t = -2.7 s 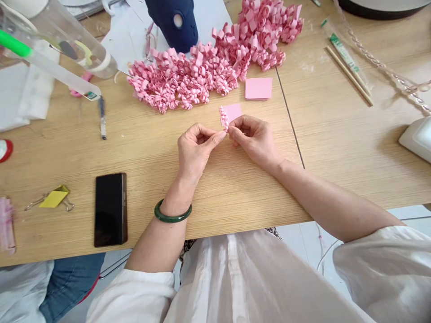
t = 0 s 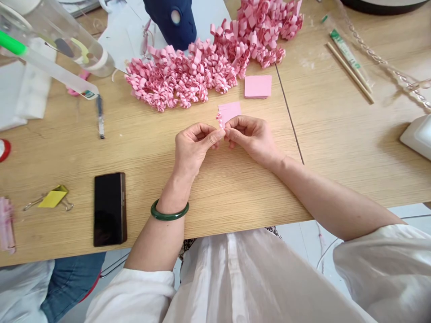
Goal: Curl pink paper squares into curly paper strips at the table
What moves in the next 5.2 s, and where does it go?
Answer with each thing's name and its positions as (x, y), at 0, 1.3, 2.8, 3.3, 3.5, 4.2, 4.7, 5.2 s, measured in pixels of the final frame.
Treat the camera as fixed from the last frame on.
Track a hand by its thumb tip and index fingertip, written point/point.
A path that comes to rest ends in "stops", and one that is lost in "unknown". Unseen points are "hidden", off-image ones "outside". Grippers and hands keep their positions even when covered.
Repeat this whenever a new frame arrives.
pink paper piece with curled fringe: (222, 124) (225, 121) (222, 127) (227, 126) (221, 136) (221, 137) (220, 128) (222, 125)
left hand: (226, 128)/(218, 137) (224, 131)/(223, 131) (222, 122)/(223, 127) (224, 123)/(223, 120) (229, 127)/(221, 126) (223, 124)/(219, 122) (232, 132)/(222, 116) (231, 132)/(223, 118)
right hand: (217, 129)/(225, 133) (222, 126)/(229, 132) (221, 133)/(223, 140) (224, 125)/(229, 134) (219, 134)/(226, 143) (220, 134)/(226, 142) (219, 128)/(227, 137) (222, 125)/(230, 133)

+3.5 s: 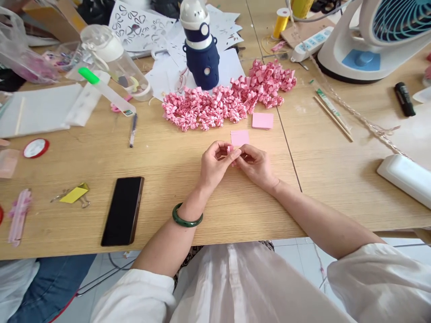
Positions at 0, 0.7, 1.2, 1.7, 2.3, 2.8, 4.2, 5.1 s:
right hand: (231, 154)/(235, 161) (232, 154)/(235, 161) (233, 149)/(236, 156) (235, 147)/(239, 154) (235, 146)/(240, 153) (232, 149)/(236, 155) (232, 150)/(235, 154) (232, 150)/(237, 151)

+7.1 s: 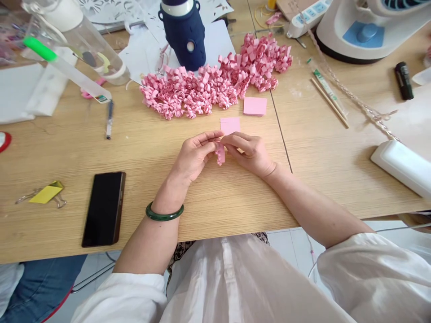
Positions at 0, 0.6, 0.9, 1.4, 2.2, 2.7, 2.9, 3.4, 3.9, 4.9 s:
right hand: (227, 143)/(220, 144) (228, 139)/(223, 139) (222, 134)/(225, 144) (221, 138)/(227, 145) (218, 142)/(226, 146) (221, 137)/(228, 143) (221, 139)/(227, 142) stops

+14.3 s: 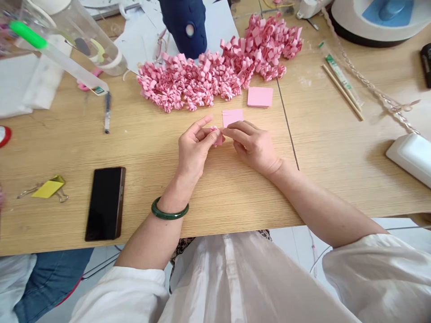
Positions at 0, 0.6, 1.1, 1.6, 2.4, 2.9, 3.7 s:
left hand: (224, 127)/(214, 116) (228, 133)/(219, 115) (228, 136)/(221, 118) (226, 137)/(222, 121) (225, 134)/(219, 121) (225, 130)/(217, 118) (226, 132)/(214, 112)
right hand: (236, 136)/(219, 137) (228, 134)/(230, 140) (226, 133)/(232, 138) (223, 133)/(233, 140) (227, 138)/(226, 144) (229, 136)/(224, 143) (227, 135)/(229, 139)

